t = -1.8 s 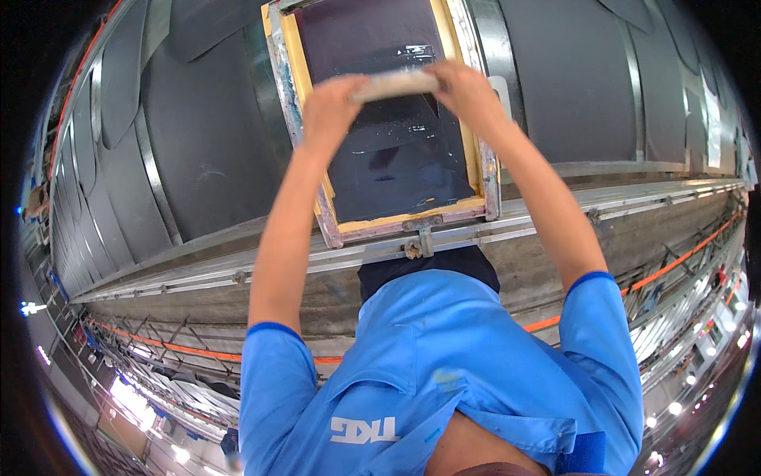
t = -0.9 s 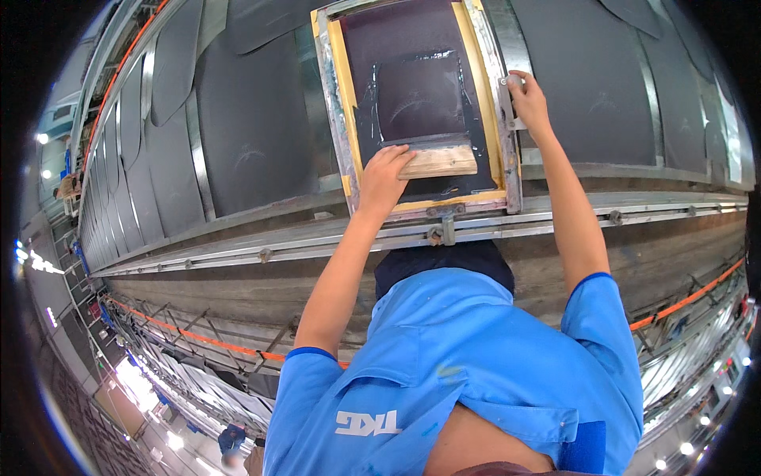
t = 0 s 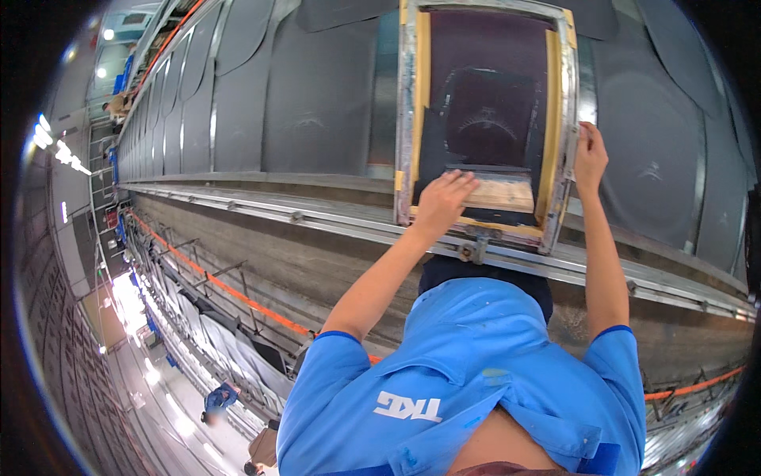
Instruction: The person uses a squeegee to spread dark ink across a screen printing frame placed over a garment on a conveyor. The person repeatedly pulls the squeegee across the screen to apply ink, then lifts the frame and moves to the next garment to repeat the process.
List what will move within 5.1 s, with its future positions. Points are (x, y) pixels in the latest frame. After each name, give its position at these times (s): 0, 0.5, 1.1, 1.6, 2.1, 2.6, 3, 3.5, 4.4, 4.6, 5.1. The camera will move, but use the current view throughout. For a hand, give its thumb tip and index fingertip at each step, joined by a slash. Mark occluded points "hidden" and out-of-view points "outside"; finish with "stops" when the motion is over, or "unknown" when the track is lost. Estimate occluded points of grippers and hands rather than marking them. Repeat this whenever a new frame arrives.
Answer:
wooden-handled squeegee: (490, 192) (487, 174) (488, 165) (500, 99) (485, 176) (446, 176) (332, 165) (321, 176) (329, 109) (337, 86) (325, 161)
metal screen printing frame with yellow tape: (487, 121) (485, 122) (486, 115) (486, 115) (486, 115) (439, 111) (320, 114) (323, 116) (316, 117) stops
left hand: (458, 203)/(477, 180) (451, 177)/(471, 161) (454, 167)/(472, 151) (467, 99)/(480, 85) (453, 182)/(468, 165) (414, 191)/(426, 167) (312, 180)/(316, 161) (303, 182)/(309, 168) (308, 117)/(316, 102) (312, 92)/(322, 80) (305, 165)/(313, 151)
right hand: (583, 128)/(582, 124) (578, 131)/(587, 124) (519, 184)/(519, 161) (530, 115)/(529, 99) (539, 167)/(557, 149) (548, 99)/(549, 97) (402, 95)/(409, 94) (391, 102)/(403, 97) (351, 117)/(347, 100) (357, 91)/(357, 79) (355, 157)/(361, 136)

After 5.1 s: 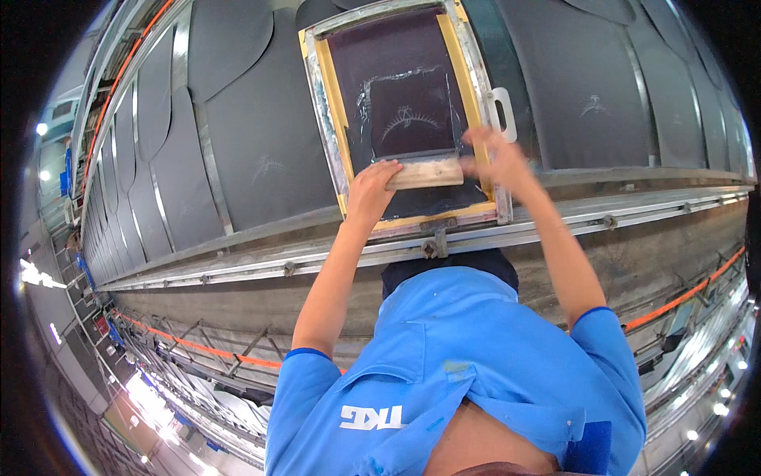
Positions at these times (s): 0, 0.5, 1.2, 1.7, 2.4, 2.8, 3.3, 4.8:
wooden-handled squeegee: (420, 174) (394, 183) (303, 225) (281, 136) (279, 123) (296, 192) (295, 202) (197, 174)
metal screen printing frame with yellow tape: (404, 119) (368, 124) (281, 155) (271, 158) (271, 158) (271, 158) (277, 157) (200, 195)
left hand: (389, 186)/(400, 166) (370, 206)/(372, 179) (286, 242)/(286, 221) (262, 152)/(268, 132) (259, 139)/(263, 118) (277, 200)/(283, 185) (278, 215)/(279, 199) (187, 184)/(188, 171)
right hand: (469, 161)/(471, 136) (465, 74)/(467, 69) (361, 108)/(368, 104) (297, 133)/(300, 109) (299, 122)/(296, 109) (321, 199)/(315, 182) (355, 96)/(362, 91) (207, 176)/(204, 166)

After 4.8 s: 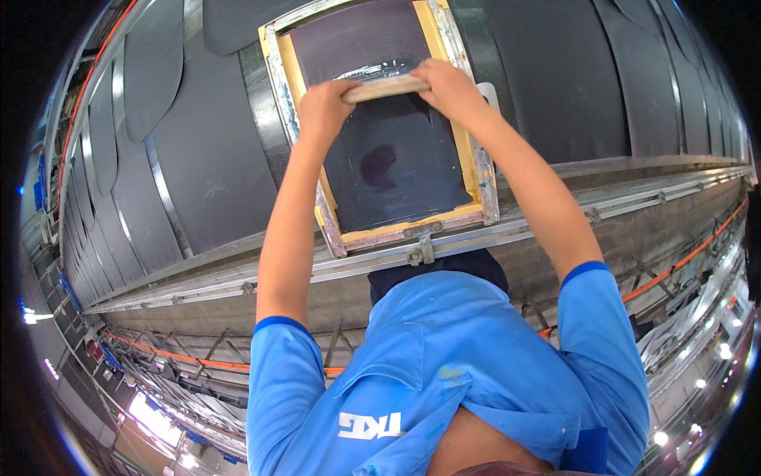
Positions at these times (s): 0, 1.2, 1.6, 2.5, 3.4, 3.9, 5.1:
wooden-handled squeegee: (386, 88) (398, 178) (365, 197) (251, 256) (233, 214) (236, 200) (175, 259)
metal screen printing frame with yellow tape: (379, 124) (380, 119) (331, 131) (225, 177) (222, 181) (222, 181) (149, 229)
left hand: (347, 103)/(357, 82) (365, 194)/(376, 172) (335, 219)/(338, 192) (234, 274)/(235, 257) (216, 226)/(217, 208) (218, 209)/(220, 196) (170, 272)/(165, 260)
right hand: (420, 94)/(414, 76) (474, 105)/(484, 86) (438, 73)/(438, 68) (278, 136)/(283, 129) (259, 220)/(246, 203) (259, 204)/(249, 186) (171, 197)/(174, 191)

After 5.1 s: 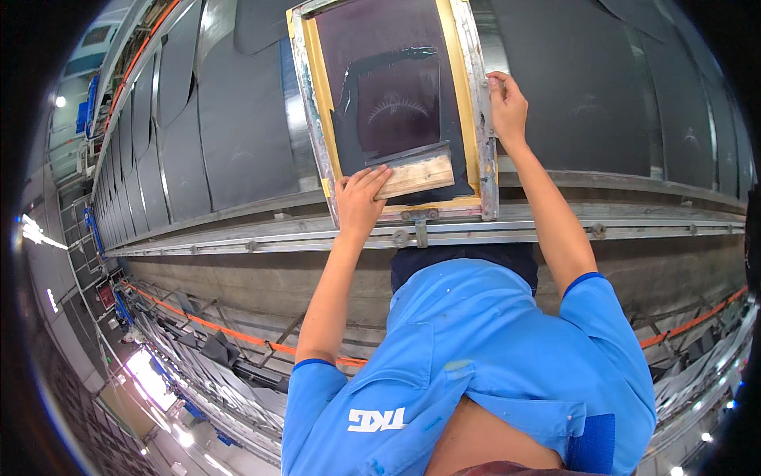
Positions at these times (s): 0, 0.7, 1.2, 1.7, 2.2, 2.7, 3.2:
wooden-handled squeegee: (410, 175) (398, 113) (403, 157) (404, 108) (406, 166) (314, 184) (265, 214)
metal screen printing frame with yellow tape: (396, 107) (387, 109) (387, 109) (387, 109) (395, 110) (285, 133) (245, 151)
left hand: (380, 196)/(389, 171) (365, 129)/(374, 109) (371, 165)/(383, 148) (372, 118)/(380, 104) (376, 178)/(384, 159) (297, 205)/(295, 183) (246, 229)/(247, 213)
right hand: (492, 81)/(491, 78) (441, 93)/(456, 70) (439, 171)/(432, 148) (439, 116)/(432, 97) (488, 90)/(496, 75) (372, 84)/(379, 81) (307, 113)/(312, 109)

